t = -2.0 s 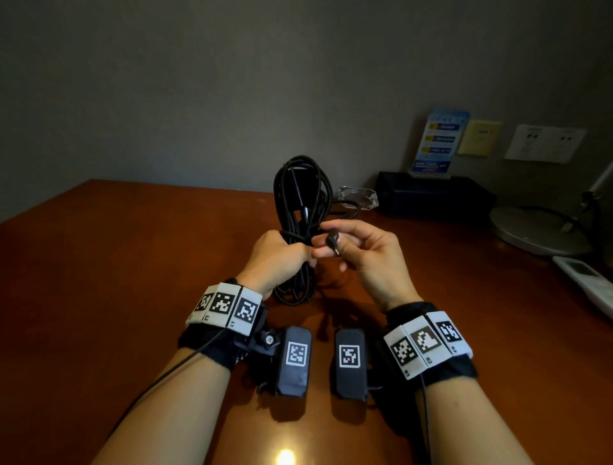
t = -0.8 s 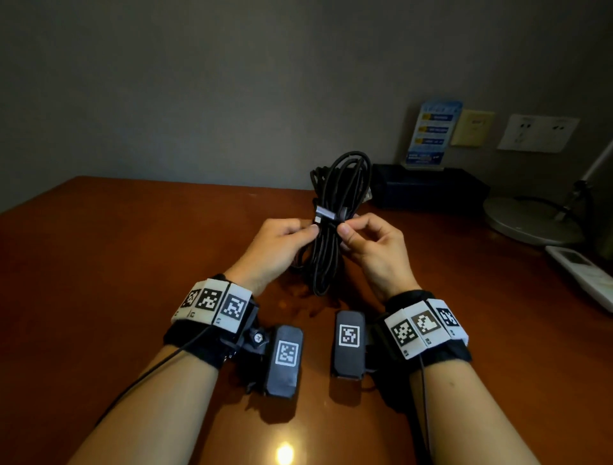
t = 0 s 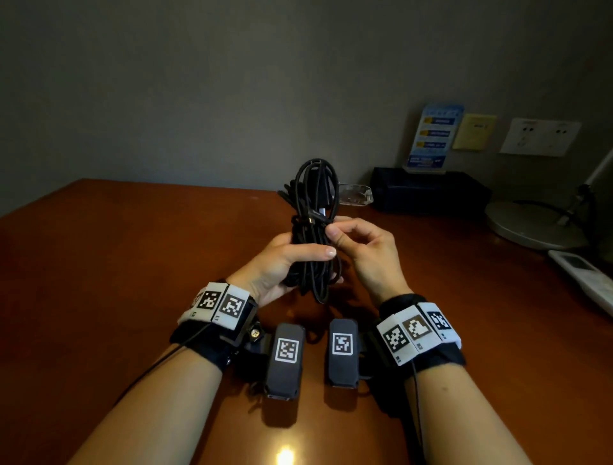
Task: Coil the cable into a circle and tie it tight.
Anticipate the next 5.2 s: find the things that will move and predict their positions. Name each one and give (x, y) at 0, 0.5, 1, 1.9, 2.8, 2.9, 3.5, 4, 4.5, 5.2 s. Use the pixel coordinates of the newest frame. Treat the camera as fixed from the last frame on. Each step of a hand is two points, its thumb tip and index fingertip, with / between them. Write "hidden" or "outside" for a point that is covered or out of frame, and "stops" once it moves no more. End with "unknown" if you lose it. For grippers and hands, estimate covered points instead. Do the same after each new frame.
coiled black cable: (313, 228) (306, 229) (307, 236) (311, 231) (306, 239) (303, 237) (306, 236) (309, 233) (311, 226) (317, 235)
left hand: (334, 256)/(341, 237) (326, 262)/(323, 237) (326, 266)/(318, 234) (312, 227)/(320, 231) (327, 218)/(309, 249) (321, 219)/(313, 238) (311, 210)/(318, 235) (313, 206)/(312, 238) (327, 230)/(324, 229) (332, 262)/(330, 246)
right hand: (328, 231)/(329, 232) (323, 231)/(320, 219) (334, 222)/(335, 220) (328, 227)/(338, 233) (335, 253)/(328, 250) (327, 246)/(319, 242) (313, 231)/(313, 221) (323, 232)/(316, 231) (333, 225)/(337, 219) (346, 222)/(356, 214)

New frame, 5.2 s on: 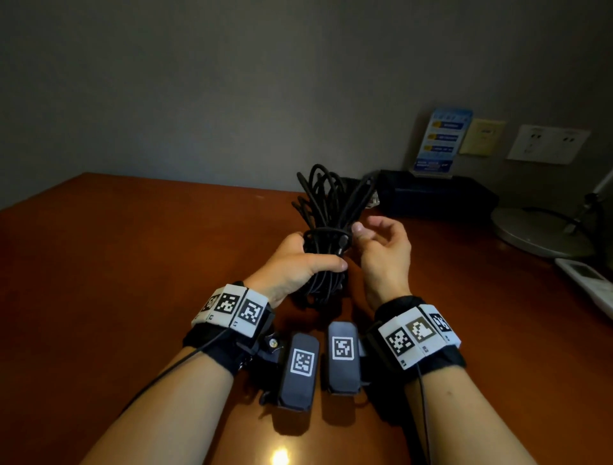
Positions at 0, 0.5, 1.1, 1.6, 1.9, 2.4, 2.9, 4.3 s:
coiled black cable: (327, 237) (305, 232) (298, 233) (302, 235) (310, 238) (308, 231) (306, 228) (316, 231)
left hand: (342, 265)/(339, 248) (327, 251)/(309, 237) (323, 244)/(305, 240) (326, 255)/(315, 244) (330, 264)/(323, 245) (340, 258)/(321, 237) (320, 257)/(302, 231) (327, 266)/(314, 226)
right hand: (356, 225)/(366, 217) (319, 226)/(329, 251) (334, 228)/(339, 255) (328, 233)/(326, 244) (320, 237)/(338, 229) (324, 233)/(328, 219) (318, 229)/(325, 230) (312, 253)/(324, 250)

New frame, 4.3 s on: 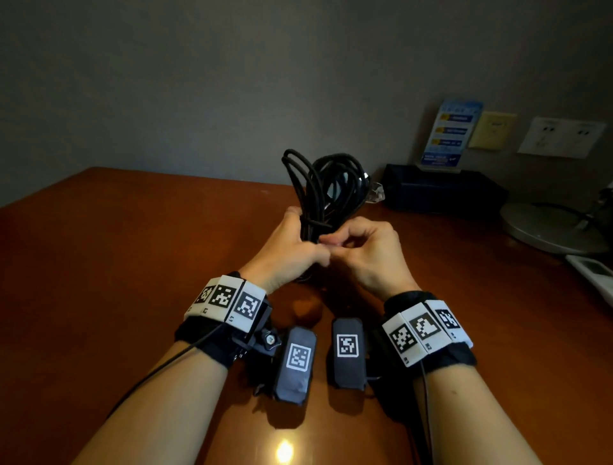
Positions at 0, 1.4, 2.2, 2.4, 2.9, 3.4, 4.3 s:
coiled black cable: (318, 224) (319, 223) (348, 230) (332, 269) (263, 317) (285, 300) (198, 369)
left hand: (329, 260)/(317, 220) (337, 233)/(329, 226) (362, 285)/(327, 216) (306, 230)/(293, 203) (259, 192)/(251, 175) (300, 201)/(292, 190) (5, 355)/(31, 349)
right hand: (315, 247)/(326, 244) (332, 234)/(351, 221) (320, 227)/(321, 229) (297, 292)/(292, 266) (245, 358)/(247, 329) (248, 328)/(262, 260) (151, 330)/(161, 327)

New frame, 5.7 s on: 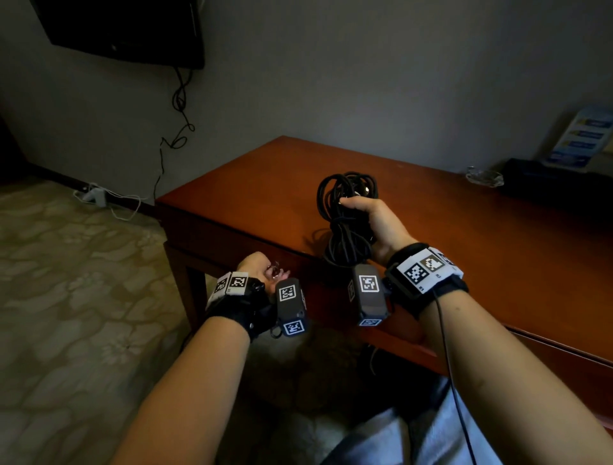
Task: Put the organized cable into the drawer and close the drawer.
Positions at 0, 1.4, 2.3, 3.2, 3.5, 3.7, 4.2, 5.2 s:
coiled black cable: (348, 221) (357, 223) (343, 246) (324, 253) (301, 265) (286, 283) stops
wooden drawer with metal knob: (273, 278) (267, 284) (225, 338) stops
left hand: (275, 267)/(287, 267) (306, 246)/(301, 264) (303, 201)/(295, 229) (278, 253)/(270, 274) (283, 206)/(278, 231) (286, 266)/(265, 269) (276, 268)/(253, 271) (276, 262)/(243, 241)
right hand: (341, 201)/(334, 210) (351, 204)/(343, 214) (329, 225)/(328, 232) (313, 239)/(312, 242) (286, 267)/(294, 248) (275, 298)/(279, 270) (280, 292)/(289, 266) (297, 276)/(289, 259)

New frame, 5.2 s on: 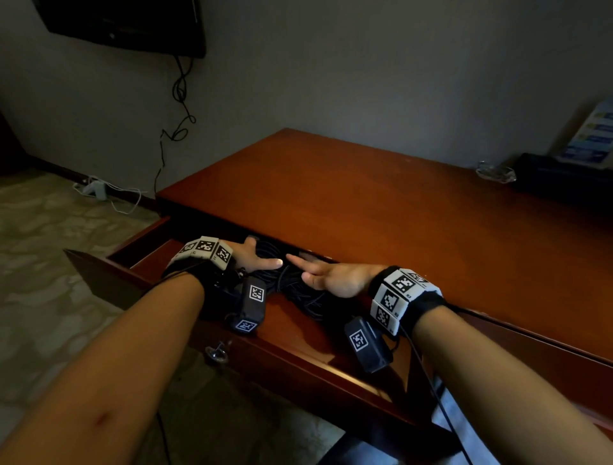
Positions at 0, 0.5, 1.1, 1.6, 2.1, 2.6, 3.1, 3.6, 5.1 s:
coiled black cable: (292, 281) (292, 280) (291, 277) (279, 280) (279, 277) hidden hidden hidden hidden
wooden drawer with metal knob: (225, 345) (225, 345) (225, 345) (224, 345) (232, 336) (257, 313) (271, 301) (279, 282) (293, 274)
left hand: (280, 261)/(245, 237) (291, 259)/(248, 239) (286, 254)/(250, 235) (278, 236)/(253, 245) (262, 257)/(268, 225) (268, 281)/(283, 217) (291, 277)/(306, 220) (270, 256)/(307, 223) (334, 258)/(295, 245)
right hand: (303, 275)/(294, 257) (307, 282)/(299, 260) (307, 282)/(307, 253) (260, 328)/(264, 251) (288, 331)/(290, 251) (293, 317)/(300, 242) (306, 302)/(303, 235) (313, 282)/(312, 231) (332, 259)/(333, 237)

